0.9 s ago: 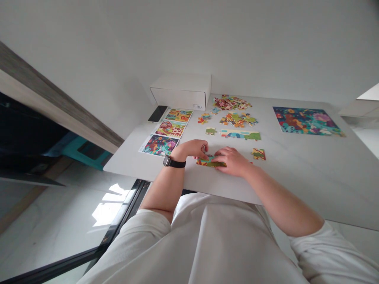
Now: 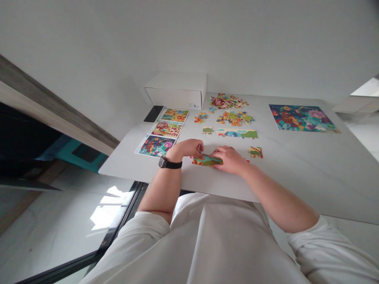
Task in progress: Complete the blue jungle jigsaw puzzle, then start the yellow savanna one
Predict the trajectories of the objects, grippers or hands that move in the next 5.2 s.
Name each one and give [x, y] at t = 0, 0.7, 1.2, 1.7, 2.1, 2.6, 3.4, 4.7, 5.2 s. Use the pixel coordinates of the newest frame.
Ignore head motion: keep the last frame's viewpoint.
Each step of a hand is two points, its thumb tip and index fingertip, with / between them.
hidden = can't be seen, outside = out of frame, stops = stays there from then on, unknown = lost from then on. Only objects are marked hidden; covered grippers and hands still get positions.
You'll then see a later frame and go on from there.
long yellow and green puzzle section: [218, 162] [211, 161] [212, 161] [217, 159] [214, 159] [226, 162] stops
left hand: [202, 159]/[201, 152] [202, 158]/[200, 152] [201, 159]/[201, 152] [202, 159]/[200, 151] [199, 159]/[200, 152] [208, 121]/[203, 123] [218, 123]/[224, 111] [217, 116]/[216, 109] [222, 111]/[220, 113]
right hand: [213, 167]/[209, 158] [213, 165]/[211, 164] [215, 169]/[213, 170] [216, 175]/[215, 169] [216, 176]/[213, 168] [242, 122]/[251, 132] [246, 109]/[249, 116] [222, 124]/[221, 119] [226, 123]/[227, 120]

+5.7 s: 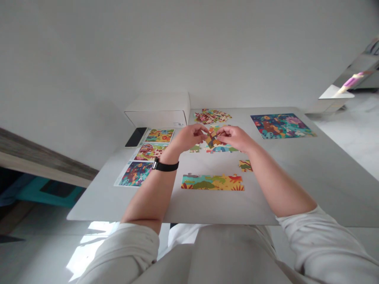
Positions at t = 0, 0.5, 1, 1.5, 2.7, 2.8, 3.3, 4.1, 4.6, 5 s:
orange puzzle piece with tree trunk: [211, 140] [221, 147] [221, 140] [225, 140] [227, 136] [227, 137] [228, 139] [229, 154] [226, 157] [229, 160]
left hand: [207, 138]/[208, 135] [217, 144]/[215, 145] [217, 138]/[212, 142] [224, 144]/[218, 149] [225, 142]/[218, 146] [225, 142]/[218, 146] [226, 145]/[220, 149] [226, 148]/[224, 150] [225, 149]/[224, 151] [227, 152]/[226, 154]
right hand: [214, 139]/[215, 136] [218, 142]/[217, 141] [224, 141]/[224, 137] [224, 137]/[226, 132] [226, 136]/[231, 133] [227, 136]/[231, 133] [227, 137]/[230, 134] [228, 151]/[227, 147] [225, 156]/[228, 154] [232, 164]/[234, 162]

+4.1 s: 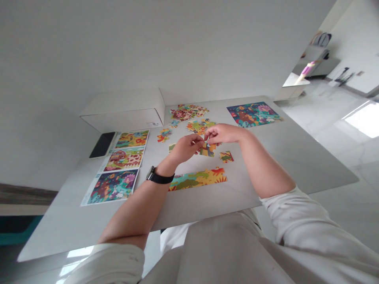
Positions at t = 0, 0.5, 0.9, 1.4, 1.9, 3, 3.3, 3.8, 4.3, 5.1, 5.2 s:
orange puzzle piece with tree trunk: [208, 148] [206, 152] [209, 155] [223, 166] [230, 166] [235, 163] [234, 169] stops
green puzzle piece with branches: [227, 157] [227, 157] [227, 157] [227, 157] [227, 157] [227, 157] [227, 157] [227, 157] [227, 157] [224, 150] [224, 149]
left hand: [205, 144]/[203, 145] [204, 144]/[203, 146] [206, 147]/[206, 149] [213, 165]/[214, 165] [213, 170]/[214, 169] [210, 171]/[213, 161] [215, 178]/[217, 167] [215, 181]/[218, 171] stops
right hand: [206, 146]/[205, 142] [205, 152]/[207, 149] [212, 159]/[215, 156] [223, 157]/[224, 157] [229, 157]/[226, 157] [235, 155]/[235, 153] [232, 161]/[231, 160] [232, 162]/[231, 162] [231, 169]/[226, 163] [230, 155]/[224, 149] [229, 153]/[225, 148]

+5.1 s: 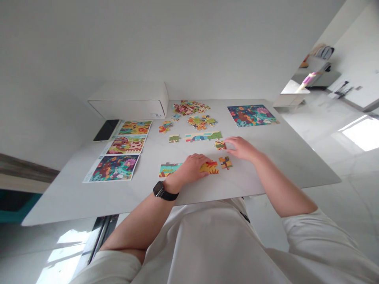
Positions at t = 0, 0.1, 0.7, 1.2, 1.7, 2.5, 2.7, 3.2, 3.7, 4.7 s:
left hand: [209, 172]/[211, 163] [209, 171]/[211, 163] [208, 173]/[211, 163] [208, 173]/[211, 164] [208, 173]/[210, 164] [185, 149]/[186, 142] [185, 141]/[187, 135] [186, 139]/[188, 136] [184, 139]/[186, 132] [172, 124]/[174, 123]
right hand: [226, 150]/[221, 144] [225, 148]/[222, 143] [227, 150]/[225, 147] [228, 165]/[225, 160] [227, 160]/[223, 155] [217, 139]/[215, 136] [213, 140]/[210, 134] [211, 138]/[208, 134] [200, 123]/[200, 119] [186, 117]/[188, 119]

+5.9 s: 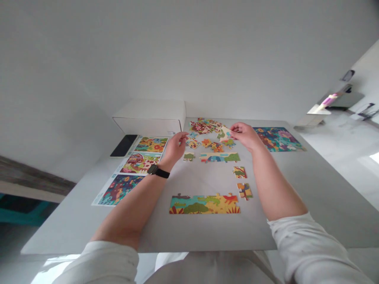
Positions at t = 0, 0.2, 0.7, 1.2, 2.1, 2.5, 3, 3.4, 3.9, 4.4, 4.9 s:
pale yellow and green puzzle piece: [224, 133] [220, 137] [205, 145] [202, 147] [199, 157] stops
left hand: [185, 139]/[188, 135] [194, 134]/[194, 134] [205, 144]/[200, 144] [192, 145]/[193, 143] [189, 160]/[192, 153] [189, 160]/[193, 158] [188, 159]/[192, 156] [194, 159]/[195, 155] [196, 162]/[196, 156] [197, 162]/[196, 156] [187, 159]/[192, 156]
right hand: [226, 132]/[230, 131] [222, 135]/[226, 135] [209, 149]/[206, 141] [207, 151]/[203, 145] [200, 161]/[197, 158] [200, 162]/[197, 157] [202, 159]/[200, 155] [202, 160]/[199, 154] [202, 160]/[200, 155] [203, 160]/[199, 158] [203, 160]/[198, 160]

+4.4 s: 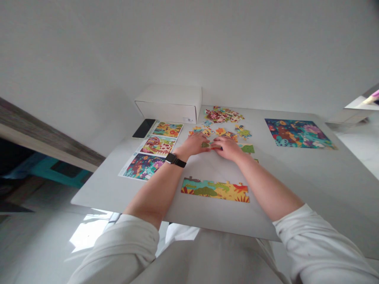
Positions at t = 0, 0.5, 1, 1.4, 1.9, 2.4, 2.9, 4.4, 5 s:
orange puzzle piece with tree trunk: [255, 183] [255, 183] [255, 183] [255, 183] [255, 183] [255, 183] [254, 179] [218, 138] [206, 144]
green puzzle piece with branches: [256, 161] [256, 161] [256, 161] [256, 161] [256, 161] [256, 161] [256, 163] [229, 137] hidden
left hand: [209, 150]/[209, 144] [200, 147]/[205, 144] [200, 147]/[205, 144] [201, 147]/[206, 144] [204, 147]/[205, 147] [205, 146]/[204, 145] [205, 147]/[205, 144] [216, 133]/[210, 131] [204, 140]/[201, 140]
right hand: [215, 149]/[211, 147] [215, 149]/[210, 148] [215, 149]/[210, 149] [215, 149]/[209, 148] [215, 150]/[210, 148] [256, 146]/[254, 144] [255, 188]/[251, 178] [221, 144]/[223, 131] [211, 150]/[208, 143]

